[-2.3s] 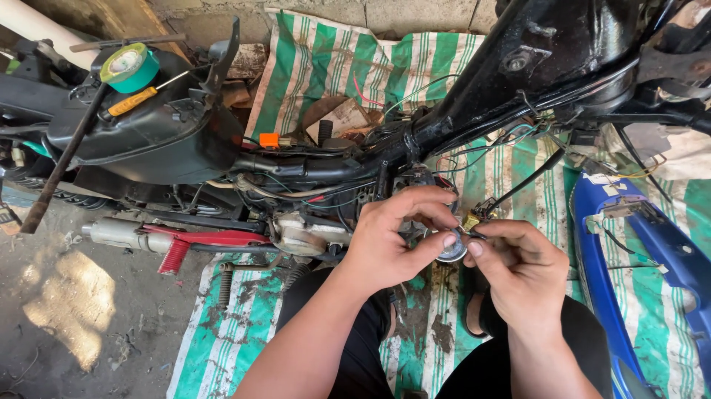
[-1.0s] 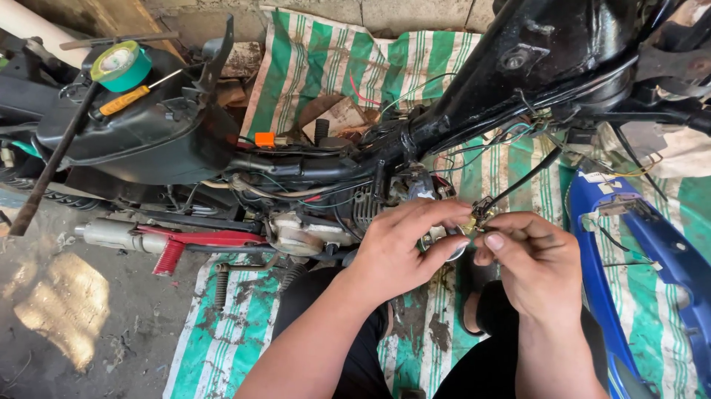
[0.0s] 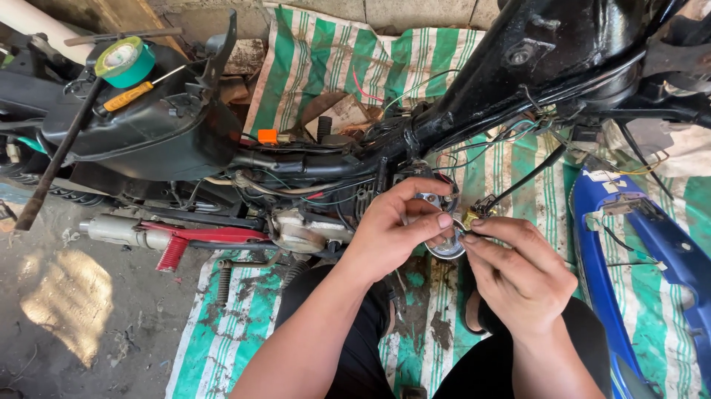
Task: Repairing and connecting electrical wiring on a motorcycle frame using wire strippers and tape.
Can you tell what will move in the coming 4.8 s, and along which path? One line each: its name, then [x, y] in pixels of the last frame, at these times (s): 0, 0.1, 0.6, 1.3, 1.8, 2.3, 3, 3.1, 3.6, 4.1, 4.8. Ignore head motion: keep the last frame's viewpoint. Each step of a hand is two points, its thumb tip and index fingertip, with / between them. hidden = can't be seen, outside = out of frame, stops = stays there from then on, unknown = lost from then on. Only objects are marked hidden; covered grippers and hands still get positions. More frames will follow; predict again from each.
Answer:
small carburetor slide with needle: [462, 228] [462, 228] [465, 230] [477, 231] [465, 230] [474, 236] hidden hidden hidden [538, 293] [626, 289]
left hand: [443, 223]/[450, 193] [444, 226]/[449, 193] [454, 229]/[443, 173] [455, 226]/[463, 184] [449, 219]/[447, 182] [462, 219]/[463, 202] [422, 194]/[432, 175] [439, 202]/[440, 177] [471, 223]/[479, 205] [529, 300]/[521, 290] [549, 308]/[559, 289]
right hand: [462, 241]/[470, 242] [462, 240]/[471, 244] [472, 237]/[483, 230] [496, 238]/[490, 228] [481, 246]/[483, 208] [487, 224]/[473, 241] [481, 225]/[474, 239] [497, 221]/[485, 252] [500, 248]/[501, 241] [544, 306]/[541, 300] [608, 308]/[611, 292]

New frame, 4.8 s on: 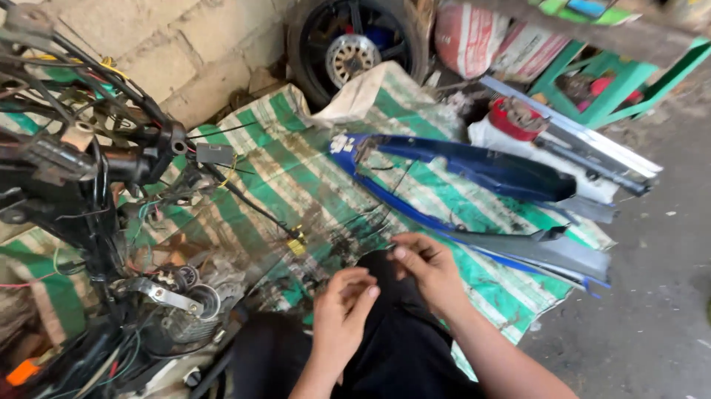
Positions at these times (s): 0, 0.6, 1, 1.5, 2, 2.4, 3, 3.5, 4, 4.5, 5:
small carburetor slide with needle: [386, 239] [414, 191] [582, 218] [671, 216] hidden hidden hidden hidden hidden outside hidden
left hand: [373, 294]/[366, 274] [407, 198]/[406, 185] [570, 216]/[567, 200] [657, 209]/[660, 213] [575, 153]/[575, 169] outside outside outside outside outside outside
right hand: [400, 253]/[394, 240] [418, 204]/[416, 192] [577, 273]/[562, 273] [707, 249]/[685, 271] outside/[699, 190] outside outside outside outside outside outside

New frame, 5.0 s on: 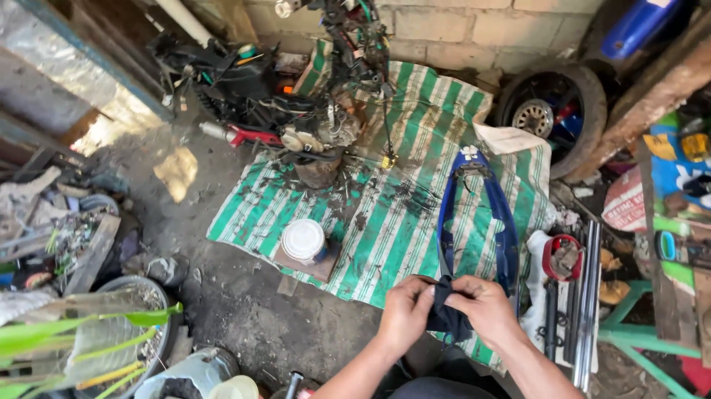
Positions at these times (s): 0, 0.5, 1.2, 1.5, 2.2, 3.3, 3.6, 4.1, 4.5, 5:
black cloth rag: [447, 310] [426, 296] [397, 243] [434, 259] [598, 306] [648, 281] [650, 279] [604, 284] [601, 263] [619, 276]
left hand: [431, 292]/[435, 295] [416, 296]/[400, 290] [393, 250]/[405, 238] [428, 274]/[436, 262] [559, 289]/[553, 292] [621, 276]/[626, 270] [614, 280]/[634, 271] [568, 248]/[566, 264] [559, 251]/[597, 247] [583, 259]/[593, 259]
right hand: [450, 299]/[447, 294] [438, 290]/[435, 282] [409, 260]/[417, 264] [437, 286]/[438, 282] [596, 336]/[575, 302] [605, 302]/[631, 287] [662, 287]/[642, 282] [665, 283]/[641, 282] [622, 278]/[623, 276] [642, 276]/[625, 274]

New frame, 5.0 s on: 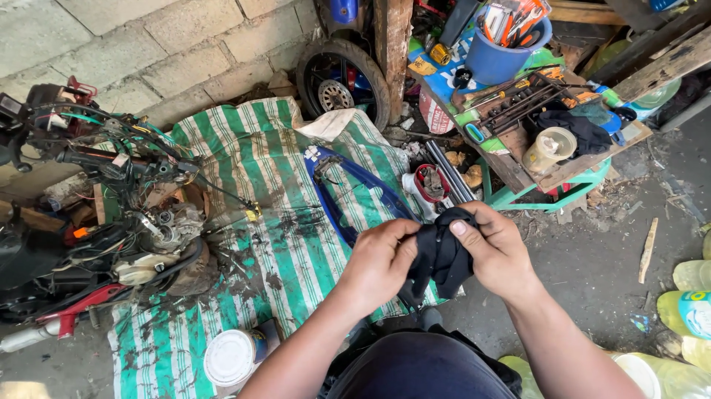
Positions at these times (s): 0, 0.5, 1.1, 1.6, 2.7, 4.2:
black cloth rag: [442, 255] [447, 254] [451, 255] [458, 257] [450, 264] [405, 249]
left hand: [417, 240]/[423, 232] [428, 252]/[430, 249] [431, 248]/[435, 245] [425, 239]/[437, 243] [429, 254]/[432, 249] [378, 228]/[391, 237]
right hand: [457, 220]/[447, 225] [441, 260]/[445, 234] [449, 242]/[450, 236] [475, 241]/[484, 228] [449, 250]/[452, 245] [412, 251]/[427, 254]

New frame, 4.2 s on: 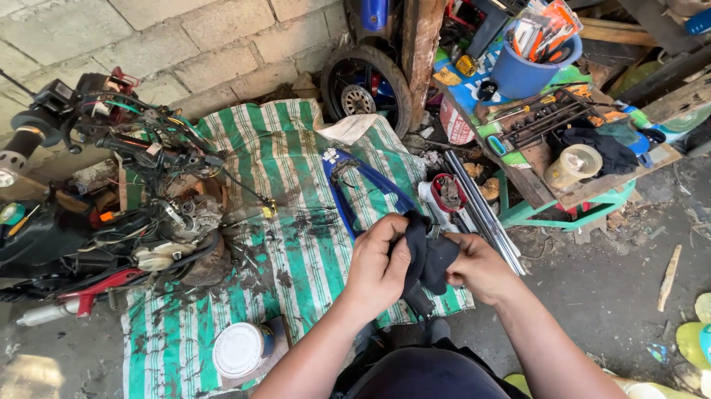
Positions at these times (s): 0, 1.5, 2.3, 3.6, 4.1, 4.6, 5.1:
black cloth rag: [428, 257] [436, 261] [439, 265] [440, 277] [445, 260] stops
left hand: [405, 233]/[418, 244] [416, 258]/[415, 252] [413, 262]/[417, 259] [424, 265]/[428, 275] [426, 274]/[427, 277] [430, 278]/[428, 276] [422, 270]/[421, 270]
right hand: [432, 260]/[447, 265] [436, 256]/[438, 264] [444, 265]/[438, 267] [455, 274]/[453, 270] [453, 265]/[451, 267] [455, 278]/[450, 264] [480, 248]/[460, 239]

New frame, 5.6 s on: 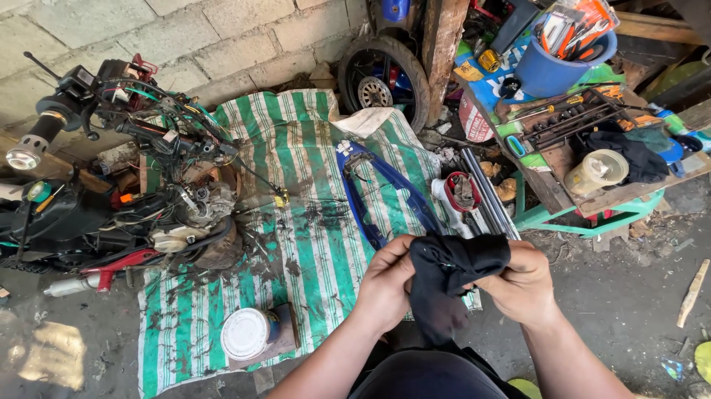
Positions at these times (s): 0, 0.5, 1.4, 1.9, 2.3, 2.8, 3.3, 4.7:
black cloth rag: [450, 274] [446, 263] [438, 264] [437, 266] [434, 265] [452, 266] [458, 266] [458, 267]
left hand: [416, 253]/[424, 250] [414, 255]/[427, 247] [427, 269]/[426, 264] [423, 265]/[419, 269] [425, 266]/[422, 266] [427, 257]/[436, 267] [437, 266]/[441, 269] [441, 250]/[456, 252]
right hand: [466, 274]/[472, 273] [469, 270]/[475, 267] [451, 276]/[451, 271] [452, 267]/[445, 264] [450, 254]/[436, 248] [486, 270]/[470, 239] [460, 270]/[461, 267] [478, 261]/[469, 243]

